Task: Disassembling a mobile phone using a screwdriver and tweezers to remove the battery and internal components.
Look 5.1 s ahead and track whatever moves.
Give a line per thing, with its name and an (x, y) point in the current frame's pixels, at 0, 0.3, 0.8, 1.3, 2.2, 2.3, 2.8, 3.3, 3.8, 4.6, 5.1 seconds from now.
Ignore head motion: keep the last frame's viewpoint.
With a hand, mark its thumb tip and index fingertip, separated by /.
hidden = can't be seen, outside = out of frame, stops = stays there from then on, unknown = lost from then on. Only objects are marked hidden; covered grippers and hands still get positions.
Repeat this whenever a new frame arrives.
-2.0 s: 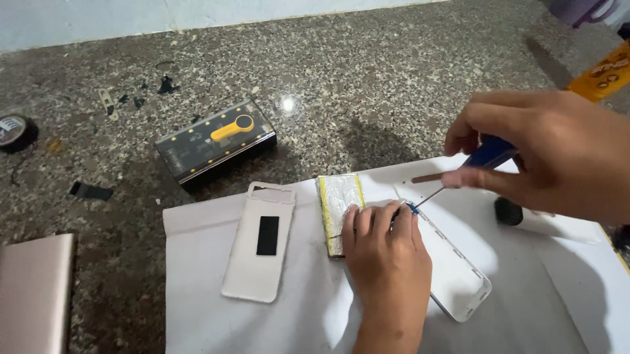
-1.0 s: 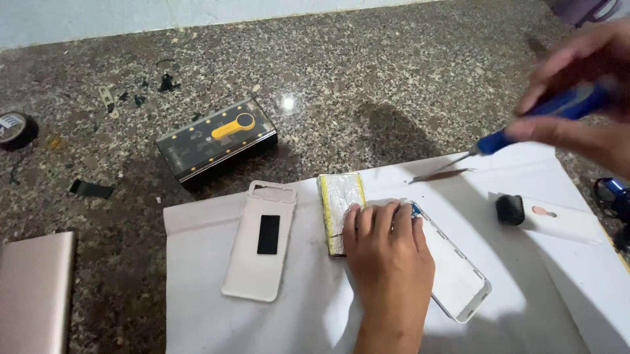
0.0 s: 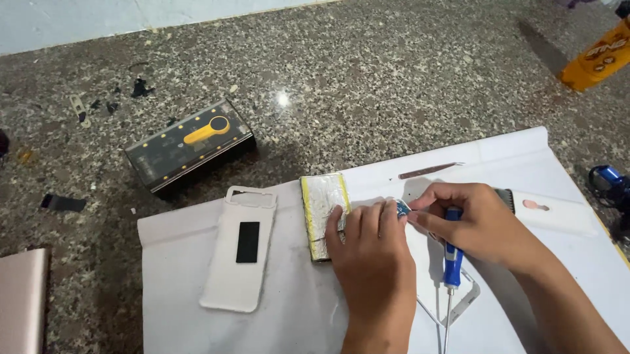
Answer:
blue-handled screwdriver: (452, 269) (453, 270) (452, 272) (456, 258) (462, 150) (454, 153) (450, 155) (447, 155) (447, 156) (440, 154) (452, 172)
right hand: (410, 216)/(411, 222) (409, 217)/(411, 226) (410, 215)/(413, 224) (431, 201)/(426, 201) (551, 14)/(534, 99) (521, 23)/(516, 102) (510, 29)/(507, 101) (498, 33)/(504, 105) (500, 31)/(505, 108) (435, 89)/(466, 125) (458, 148)/(480, 141)

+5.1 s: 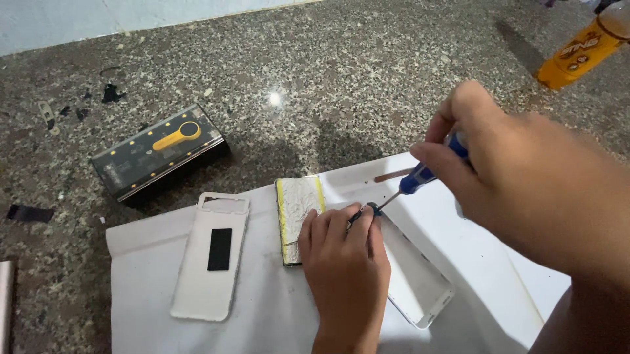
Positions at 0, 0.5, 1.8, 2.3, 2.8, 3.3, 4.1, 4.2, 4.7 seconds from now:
blue-handled screwdriver: (419, 176) (421, 171) (393, 159) (394, 161) (398, 164) (400, 159) (396, 155) (401, 161) (395, 159)
right hand: (423, 151)/(446, 144) (440, 152)/(448, 141) (395, 150)/(368, 110) (407, 133)/(395, 102) (403, 139)/(395, 116) (408, 137)/(431, 125) (413, 123)/(401, 97) (406, 133)/(416, 119) (403, 134)/(409, 122)

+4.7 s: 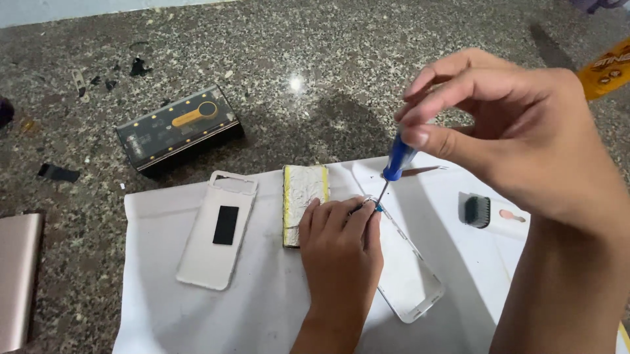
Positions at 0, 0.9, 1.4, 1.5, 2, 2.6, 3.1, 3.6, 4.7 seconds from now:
blue-handled screwdriver: (398, 160) (397, 156) (398, 157) (397, 160) (397, 159) (398, 162) (405, 161) (413, 168) (406, 164)
right hand: (409, 137)/(415, 125) (421, 120)/(399, 99) (423, 116)/(406, 99) (410, 128)/(405, 108) (412, 125)/(401, 102) (414, 139)/(414, 109) (427, 130)/(425, 106) (429, 139)/(438, 113) (416, 134)/(444, 118)

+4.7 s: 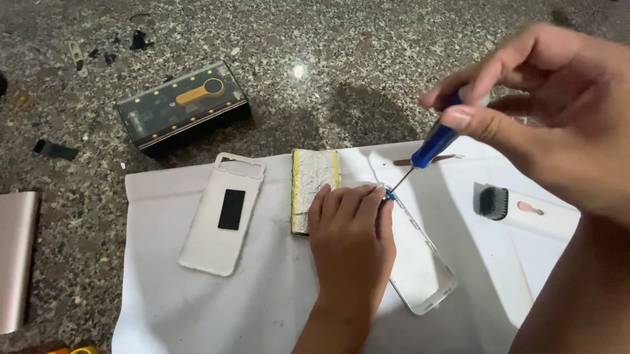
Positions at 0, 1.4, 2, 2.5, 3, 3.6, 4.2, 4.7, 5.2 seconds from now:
right hand: (443, 116)/(476, 98) (444, 126)/(465, 97) (466, 136)/(467, 100) (470, 129)/(476, 100) (460, 126)/(476, 99) (460, 128)/(455, 95) (474, 131)/(466, 95) (472, 130)/(468, 99) (475, 126)/(472, 107)

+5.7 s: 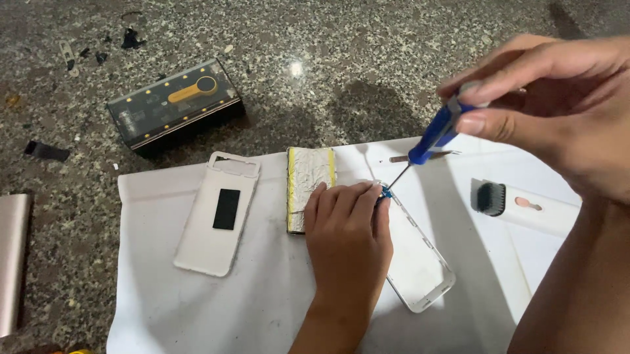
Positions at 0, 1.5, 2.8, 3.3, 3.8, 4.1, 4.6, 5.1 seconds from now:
blue-handled screwdriver: (427, 145) (422, 147) (426, 145) (432, 139) (489, 134) (475, 150) (433, 193) (474, 208)
right hand: (456, 128)/(467, 97) (458, 125)/(443, 93) (457, 128)/(452, 101) (471, 110)/(479, 84) (498, 76)/(508, 43) (426, 164)/(423, 168) (396, 198)/(394, 196) (391, 197)/(400, 188)

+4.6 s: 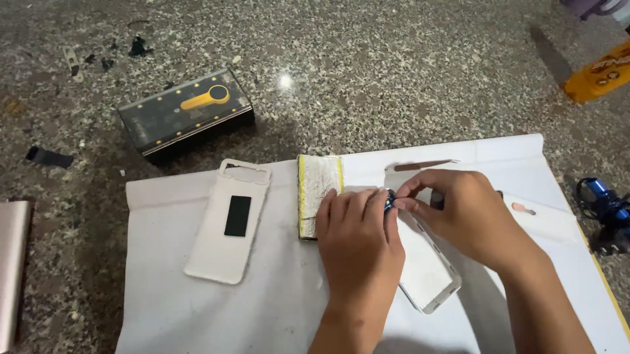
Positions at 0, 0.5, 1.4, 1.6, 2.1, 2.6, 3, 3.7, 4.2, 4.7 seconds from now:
blue-handled screwdriver: (438, 200) (477, 213) hidden hidden (495, 202) (487, 192) (480, 184) (476, 193) (453, 201) (461, 209)
right hand: (403, 204)/(400, 202) (398, 203)/(405, 195) (399, 202)/(402, 191) (401, 205)/(403, 198) (395, 201)/(409, 201) (398, 201)/(401, 191) (400, 200)/(403, 189) (403, 203)/(404, 189) (424, 207)/(414, 195) (409, 201)/(401, 196)

